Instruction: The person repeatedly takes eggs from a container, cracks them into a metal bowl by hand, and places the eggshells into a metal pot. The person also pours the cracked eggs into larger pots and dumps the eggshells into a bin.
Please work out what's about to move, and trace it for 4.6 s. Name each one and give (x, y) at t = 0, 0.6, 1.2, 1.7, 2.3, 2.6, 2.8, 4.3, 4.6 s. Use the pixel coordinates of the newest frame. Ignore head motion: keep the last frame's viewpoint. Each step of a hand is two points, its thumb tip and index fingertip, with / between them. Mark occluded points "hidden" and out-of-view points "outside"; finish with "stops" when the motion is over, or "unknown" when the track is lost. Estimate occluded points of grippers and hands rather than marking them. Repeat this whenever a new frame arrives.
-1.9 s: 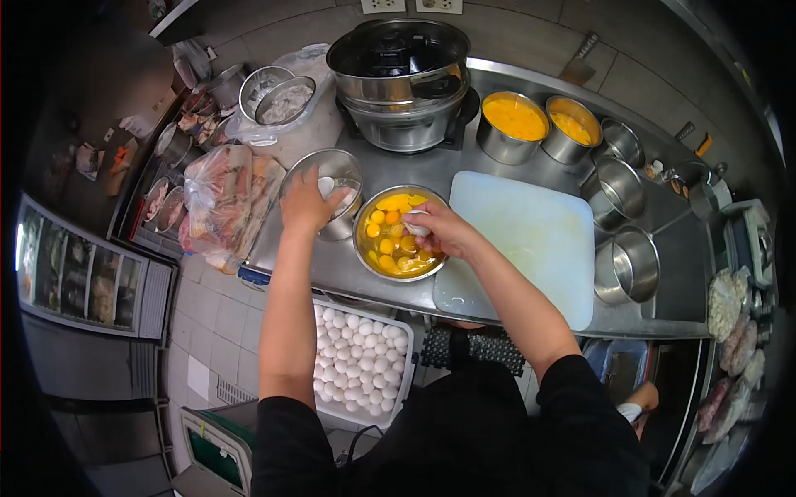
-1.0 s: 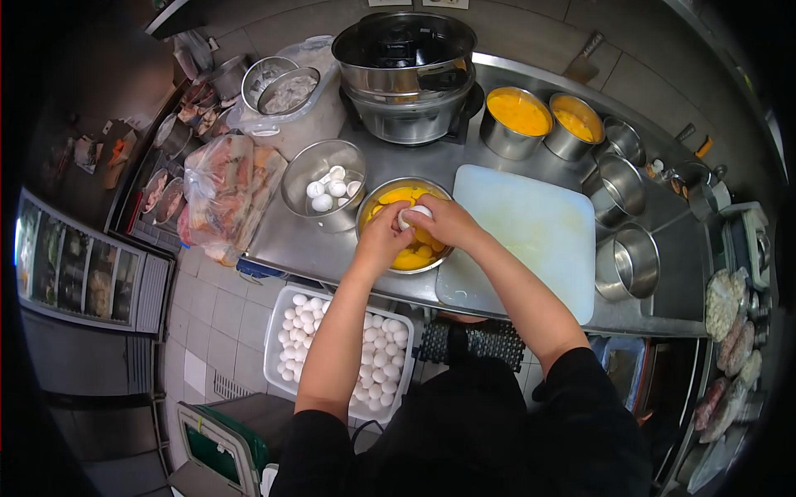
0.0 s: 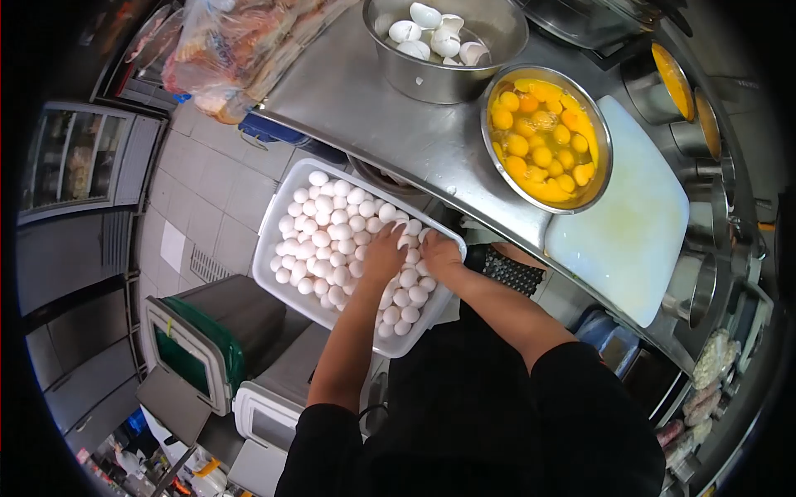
white egg: hidden (409, 264) (618, 250) (610, 163) (607, 82) (483, 9) hidden hidden hidden
white egg: hidden (478, 306) (639, 270) (630, 174) (659, 136) (613, 150) (609, 145) hidden hidden
left hand: (398, 239)/(398, 230) (413, 263)/(411, 253) (620, 258)/(626, 233) (627, 146)/(619, 159) (626, 100)/(602, 62) (505, 11)/outside (626, 174)/(618, 131) (396, 279)/(395, 259) (415, 282)/(412, 255)
right hand: (430, 248)/(430, 231) (484, 311)/(470, 288) (632, 267)/(653, 252) (624, 174)/(624, 144) (646, 130)/(662, 106) (634, 124)/(604, 129) (621, 114)/(586, 129) (406, 284)/(408, 265) (471, 309)/(471, 282)

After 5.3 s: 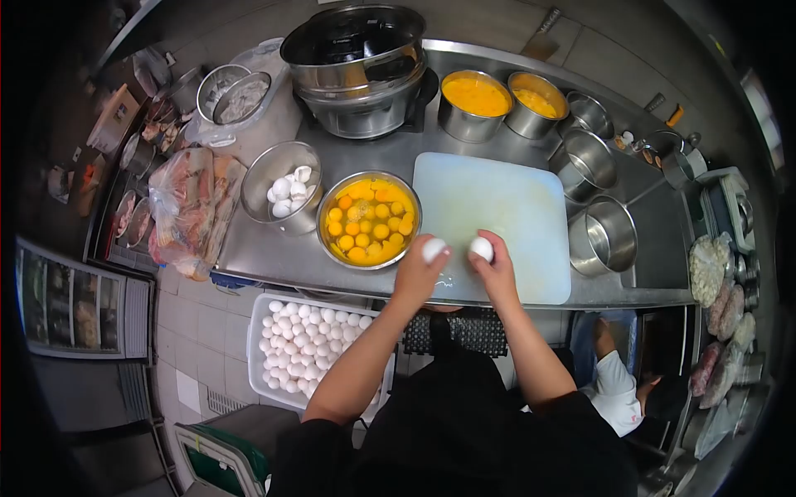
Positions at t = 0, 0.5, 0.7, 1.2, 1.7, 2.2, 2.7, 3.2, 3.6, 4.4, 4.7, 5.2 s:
white egg: (434, 251) (374, 227) (368, 224) (288, 174) hidden hidden hidden hidden hidden hidden hidden hidden
white egg: (481, 250) (397, 221) (395, 207) (383, 195) (363, 210) (330, 174) hidden hidden hidden hidden hidden hidden
white egg: hidden hidden hidden hidden hidden hidden hidden (344, 366) (383, 312) (393, 226) (374, 230) (339, 183)
white egg: hidden hidden hidden hidden hidden hidden hidden (362, 362) (458, 305) (416, 225) (393, 221) (391, 188)
left hand: (445, 244)/(432, 237) (369, 215)/(382, 223) (374, 216)/(382, 219) (304, 169)/(286, 162) (366, 220)/(361, 200) (324, 191)/(325, 160) (287, 328)/(284, 323) (342, 369)/(341, 355) (393, 314)/(381, 296) (386, 208)/(400, 217) (371, 212)/(380, 225) (350, 184)/(339, 171)
right hand: (471, 250)/(479, 229) (387, 226)/(382, 208) (389, 216)/(378, 200) (375, 175)/(372, 183) (359, 191)/(364, 207) (318, 175)/(332, 162) (350, 353)/(344, 343) (366, 368)/(358, 357) (454, 311)/(455, 292) (404, 228)/(402, 204) (383, 227)/(378, 207) (379, 196)/(376, 170)

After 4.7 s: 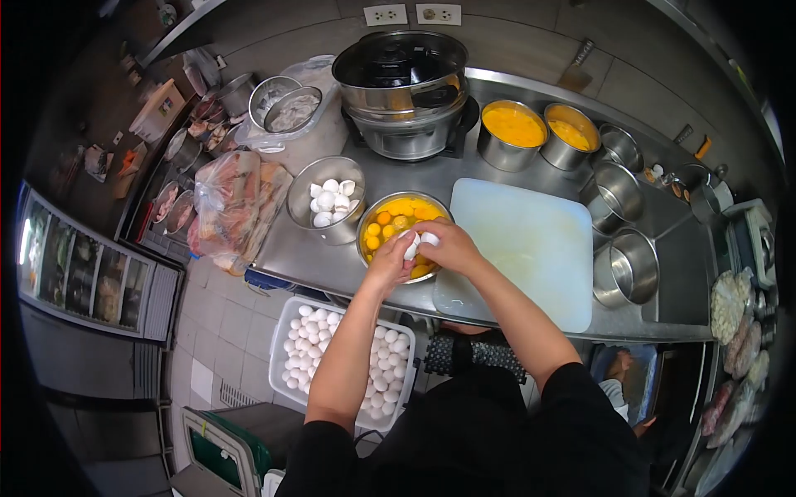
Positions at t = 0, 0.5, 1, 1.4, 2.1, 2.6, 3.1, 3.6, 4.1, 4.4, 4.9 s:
shallow metal mixing bowl: (404, 237) (404, 237) (404, 237) (404, 237) (404, 237) (404, 237) (406, 238) (434, 225) (531, 183) (588, 158) (612, 131)
white egg: (410, 246) (383, 200) hidden hidden hidden hidden hidden hidden hidden hidden hidden
white egg: (429, 240) (430, 208) (415, 226) (400, 227) (321, 166) hidden hidden hidden hidden hidden hidden
left hand: (409, 229)/(417, 242) (392, 201)/(383, 189) (392, 212)/(384, 196) (405, 234)/(404, 213) (311, 183)/(304, 159) (368, 262)/(373, 270) (375, 260)/(377, 261) (403, 248)/(404, 249) (474, 220)/(471, 220) (398, 261)/(393, 260) (397, 263)/(390, 261)
right hand: (419, 244)/(416, 225) (418, 215)/(418, 191) (417, 203)/(406, 220) (403, 208)/(403, 228) (326, 164)/(333, 145) (462, 273)/(461, 273) (444, 241)/(454, 245) (479, 221)/(485, 231) (580, 192)/(578, 204) (630, 172)/(623, 177) (645, 144)/(641, 152)

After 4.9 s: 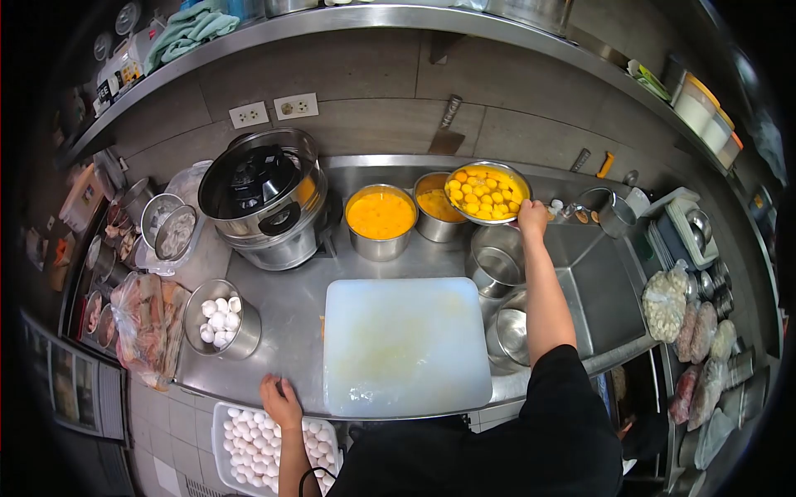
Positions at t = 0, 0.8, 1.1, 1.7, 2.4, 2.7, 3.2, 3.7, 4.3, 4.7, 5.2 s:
shallow metal mixing bowl: (488, 193) (490, 187) (487, 183) (477, 173) (481, 182) (477, 171) (336, 278) (290, 333) stops
white egg: hidden hidden hidden hidden hidden hidden hidden hidden hidden (281, 446) (304, 427)
white egg: hidden hidden hidden hidden hidden hidden hidden hidden hidden (296, 446) (360, 422)
left hand: (284, 379)/(278, 377) (284, 380)/(280, 378) (283, 380)/(280, 379) (282, 380)/(279, 380) (283, 380)/(280, 380) (282, 381)/(278, 380) (262, 427)/(261, 423) (269, 495)/(272, 494) (283, 451)/(274, 445) (279, 447)/(276, 442) (314, 429)/(297, 416)
right hand: (526, 197)/(524, 206) (523, 182)/(524, 189) (519, 175)/(521, 182) (506, 160)/(512, 166) (516, 182)/(513, 188) (513, 180)/(507, 186) (378, 276)/(373, 282) (319, 337)/(324, 350) (297, 441)/(290, 433) (296, 447)/(296, 437) (355, 429)/(359, 407)

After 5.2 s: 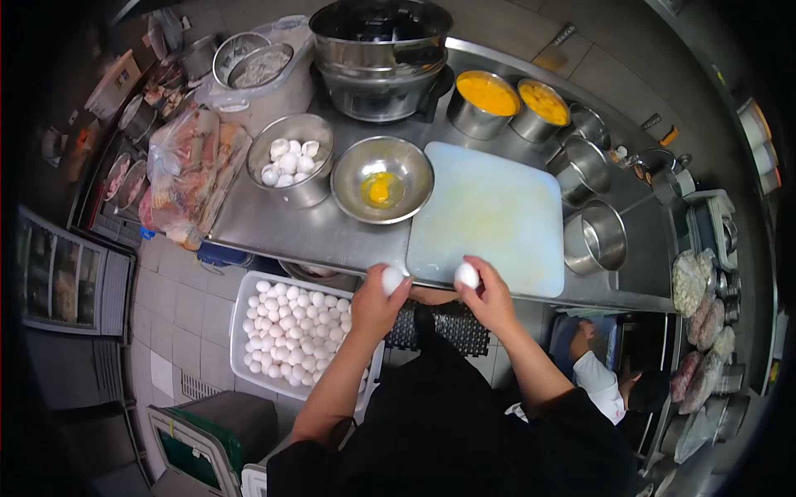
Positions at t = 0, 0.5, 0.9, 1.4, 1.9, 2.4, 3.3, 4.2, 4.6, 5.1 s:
white egg: (393, 280) (417, 206) (401, 181) (304, 141) hidden hidden hidden hidden hidden hidden
white egg: (466, 276) (461, 208) (419, 173) (409, 163) (395, 170) (381, 169) hidden hidden hidden hidden
white egg: hidden hidden hidden hidden hidden hidden hidden (366, 287) (441, 236) (394, 187)
white egg: hidden hidden hidden hidden hidden hidden hidden (434, 282) (481, 232) (418, 186)
left hand: (408, 282)/(385, 267) (422, 190)/(423, 202) (400, 162)/(405, 176) (324, 138)/(296, 131) (346, 155)/(326, 138) (384, 177)/(382, 153) (312, 339)/(304, 332) (382, 284)/(362, 273) (452, 240)/(437, 225) (397, 174)/(402, 181)
right hand: (460, 283)/(468, 257) (450, 211)/(453, 192) (412, 177)/(404, 162) (404, 146)/(397, 156) (396, 146)/(384, 165) (380, 158)/(386, 160) (346, 329)/(340, 322) (434, 292)/(430, 262) (474, 238)/(483, 216) (410, 190)/(403, 170)

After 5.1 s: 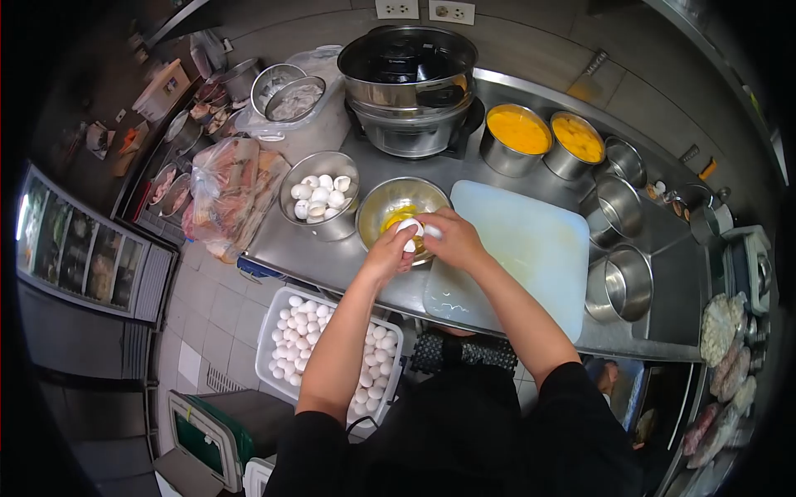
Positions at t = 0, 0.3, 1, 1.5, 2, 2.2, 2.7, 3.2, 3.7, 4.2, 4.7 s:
white egg: (409, 231) (389, 196) hidden hidden hidden hidden hidden hidden hidden hidden hidden
white egg: (433, 231) (422, 200) (404, 217) (385, 189) hidden hidden hidden hidden hidden hidden hidden
white egg: hidden hidden hidden hidden hidden hidden (315, 365) (415, 300) (431, 259) (403, 231) (342, 176)
white egg: hidden hidden hidden hidden hidden hidden (336, 362) (476, 301) (473, 267) (424, 225) (425, 210)
left hand: (412, 220)/(418, 226) (399, 195)/(388, 184) (408, 225)/(404, 203) (382, 201)/(383, 172) (248, 282)/(241, 273) (305, 356)/(300, 351) (318, 366)/(313, 359) (427, 303)/(413, 289) (437, 249)/(440, 253) (405, 217)/(415, 223) (358, 176)/(340, 166)
right hand: (425, 235)/(420, 215) (417, 204)/(415, 182) (407, 196)/(401, 214) (382, 183)/(387, 178) (312, 321)/(311, 318) (354, 351)/(351, 348) (340, 368)/(335, 353) (467, 303)/(481, 280) (465, 267)/(470, 248) (419, 229)/(409, 209) (412, 196)/(419, 189)

